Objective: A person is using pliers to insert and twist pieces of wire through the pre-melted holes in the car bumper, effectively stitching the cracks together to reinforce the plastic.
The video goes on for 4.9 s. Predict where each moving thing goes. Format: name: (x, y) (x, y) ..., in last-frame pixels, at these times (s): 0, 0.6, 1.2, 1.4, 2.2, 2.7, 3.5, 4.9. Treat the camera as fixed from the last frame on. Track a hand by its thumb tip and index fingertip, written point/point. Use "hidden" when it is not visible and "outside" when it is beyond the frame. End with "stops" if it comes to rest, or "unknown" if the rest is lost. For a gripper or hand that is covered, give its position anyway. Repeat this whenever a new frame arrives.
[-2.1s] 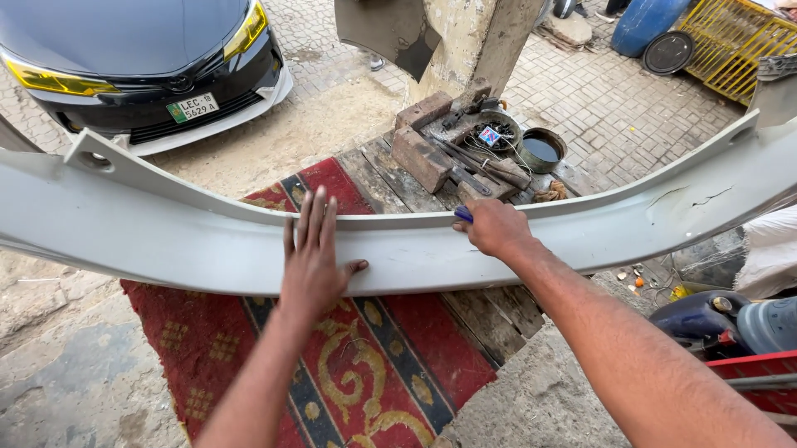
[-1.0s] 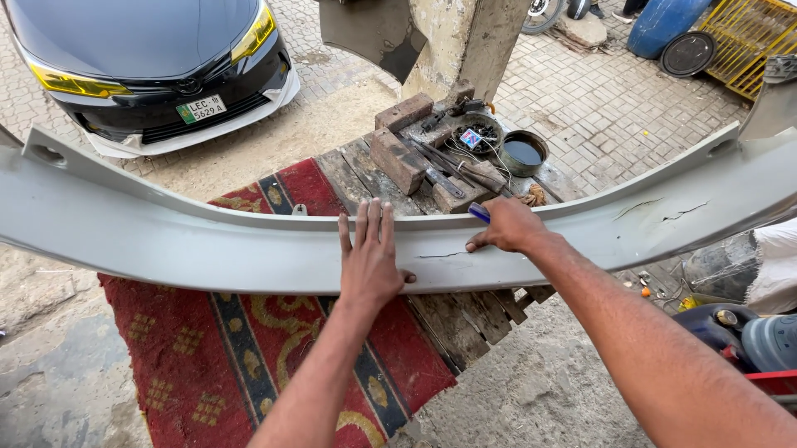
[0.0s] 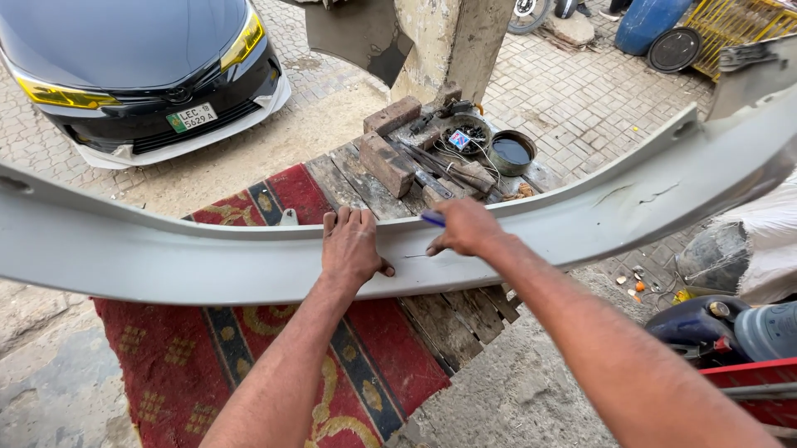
grey car bumper: (398, 259) (392, 260) (394, 260) (402, 258) (403, 260) (391, 259) (393, 258) (410, 299)
blue-handled screwdriver: (436, 219) (424, 233) (428, 228) (444, 249) (463, 221) (443, 234) (446, 234) (462, 275)
left hand: (393, 277)/(368, 232) (396, 272)/(381, 228) (390, 266)/(378, 232) (391, 265)/(378, 230) (390, 265)/(378, 234) (359, 272)/(365, 231) (404, 253)/(388, 228) (368, 305)/(367, 278)
right hand: (424, 255)/(433, 229) (422, 257)/(434, 226) (424, 234)/(442, 223) (432, 257)/(451, 251) (448, 251)/(457, 207) (440, 258)/(456, 221) (439, 264)/(458, 224) (487, 277)/(487, 275)

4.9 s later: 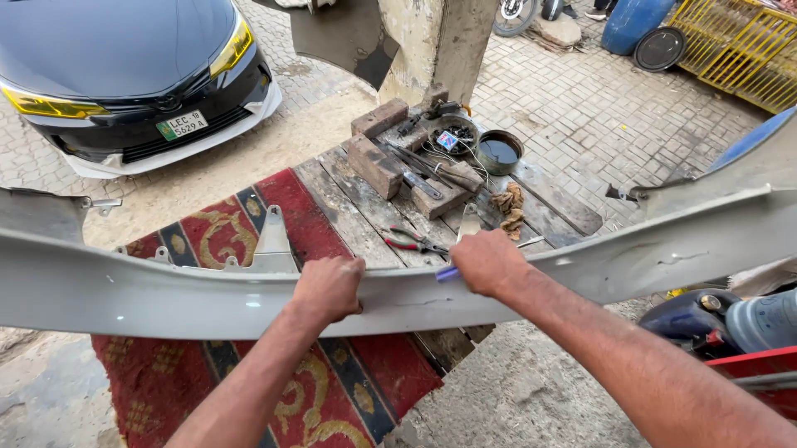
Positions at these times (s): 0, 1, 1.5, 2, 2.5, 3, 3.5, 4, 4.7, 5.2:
grey car bumper: (398, 299) (369, 254) (376, 281) (387, 283) (380, 285) (369, 276) (381, 271) (369, 275) (359, 267) (367, 273)
blue-handled screwdriver: (450, 273) (404, 308) (402, 349) (431, 343) (446, 325) (452, 297) (444, 286) stops
left hand: (357, 305)/(356, 278) (318, 275)/(326, 275) (313, 322)/(321, 303) (364, 305)/(332, 325) (371, 315)/(355, 339) (374, 314)/(357, 338) (374, 317)/(365, 323) (384, 314)/(364, 328) (356, 306)/(340, 318) (348, 304)/(332, 316)
right hand: (475, 274)/(475, 272) (429, 307)/(426, 301) (407, 360)/(415, 344) (417, 356)/(427, 347) (435, 344)/(440, 336) (442, 290)/(441, 280) (449, 240)/(458, 241) (458, 240)/(463, 242) (443, 230)/(437, 230) (442, 237)/(438, 236)

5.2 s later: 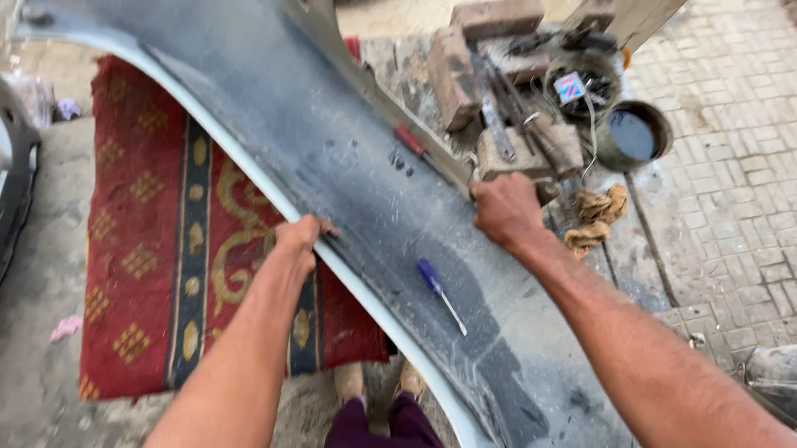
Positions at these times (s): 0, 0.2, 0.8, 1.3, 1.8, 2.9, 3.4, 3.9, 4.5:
grey car bumper: (374, 205) (371, 205) (370, 194) (375, 195) (363, 200) (351, 187) (351, 174) (351, 172) (368, 166)
red-handled needle-nose pliers: hidden hidden hidden hidden hidden (474, 149) (514, 139) (534, 130) (560, 51)
left hand: (336, 227)/(318, 230) (332, 228)/(314, 226) (326, 219)/(310, 215) (330, 230)/(308, 228) (316, 241)/(297, 241) (319, 235)/(304, 235) (324, 220)/(301, 221) (331, 216)/(302, 229) (338, 197)/(312, 218)
right hand: (484, 209)/(480, 205) (488, 199)/(480, 197) (531, 99)/(522, 88) (468, 178)/(468, 170) (462, 186)/(446, 181) (501, 168)/(478, 143) (525, 157)/(536, 154) (539, 159)/(548, 144) (576, 68)/(587, 60)

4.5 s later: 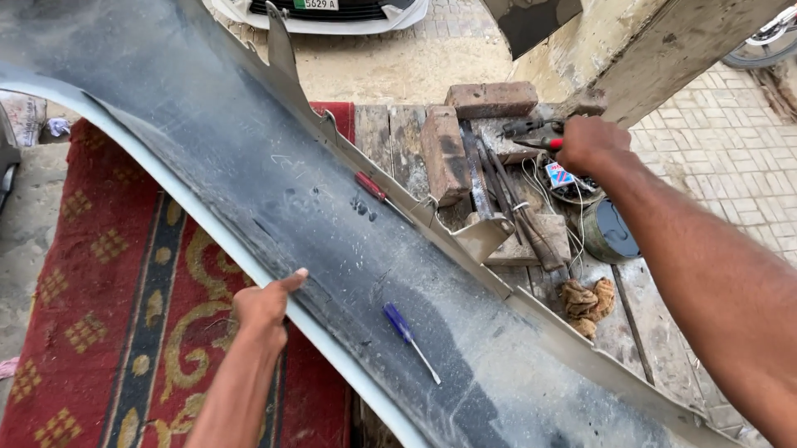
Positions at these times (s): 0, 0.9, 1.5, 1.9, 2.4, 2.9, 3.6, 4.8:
red-handled needle-nose pliers: (544, 143) (522, 133) (512, 133) (507, 129) (521, 130) (517, 135) stops
left hand: (305, 276)/(278, 293) (298, 298)/(271, 300) (300, 301)/(269, 300) (300, 295)/(269, 297) (295, 298)/(272, 303) stops
right hand: (559, 162)/(569, 154) (538, 143)/(545, 141) (514, 133)/(526, 134) (512, 121)/(517, 126) (536, 138)/(544, 132) (535, 142)/(541, 135) (535, 142)/(540, 142) (526, 138)/(533, 139)

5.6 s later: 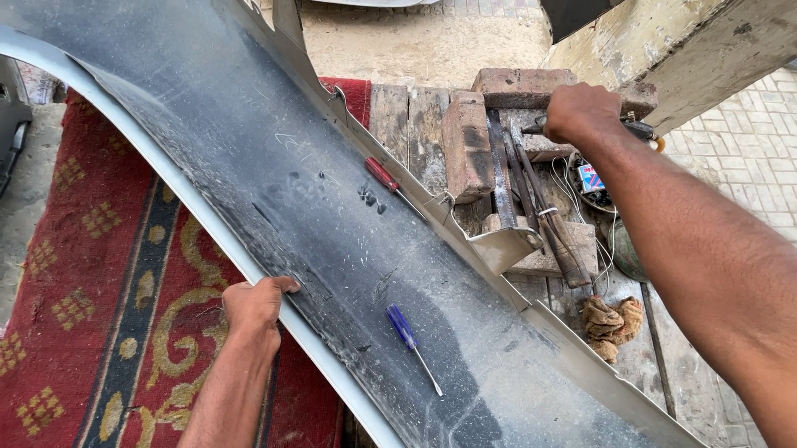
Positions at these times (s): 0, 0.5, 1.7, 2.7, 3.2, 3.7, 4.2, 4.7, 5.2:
red-handled needle-nose pliers: (539, 128) (564, 119) (358, 277) (335, 272) (337, 272) (329, 271) (333, 269) (327, 267) (319, 267)
left hand: (293, 294)/(272, 290) (298, 289)/(277, 288) (289, 274)/(274, 283) (293, 276)/(280, 282) (298, 278)/(280, 286) stops
right hand: (563, 122)/(567, 123) (575, 139)/(591, 136) (371, 290)/(376, 290) (347, 282)/(353, 277) (349, 281)/(356, 277) (344, 280)/(352, 274) (347, 275)/(353, 270) (341, 275)/(347, 268) (332, 270)/(339, 261)

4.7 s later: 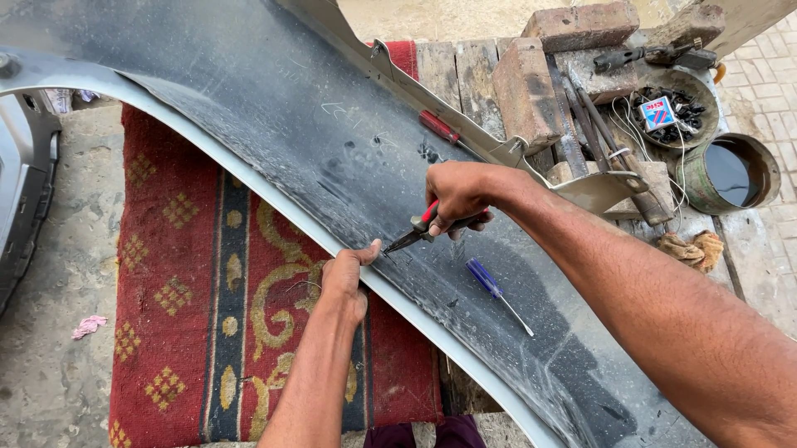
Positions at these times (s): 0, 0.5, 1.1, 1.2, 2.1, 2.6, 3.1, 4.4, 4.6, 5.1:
red-handled needle-nose pliers: (420, 229) (414, 229) (413, 229) (413, 228) (418, 229) (443, 228) (433, 274) stops
right hand: (437, 234)/(437, 228) (429, 230)/(431, 221) (426, 231)/(432, 221) (426, 231)/(430, 222) (433, 236)/(434, 226) (462, 243)/(460, 237) (437, 289)/(433, 276) (441, 292)/(438, 283) (442, 291)/(437, 282) (437, 293)/(434, 287)

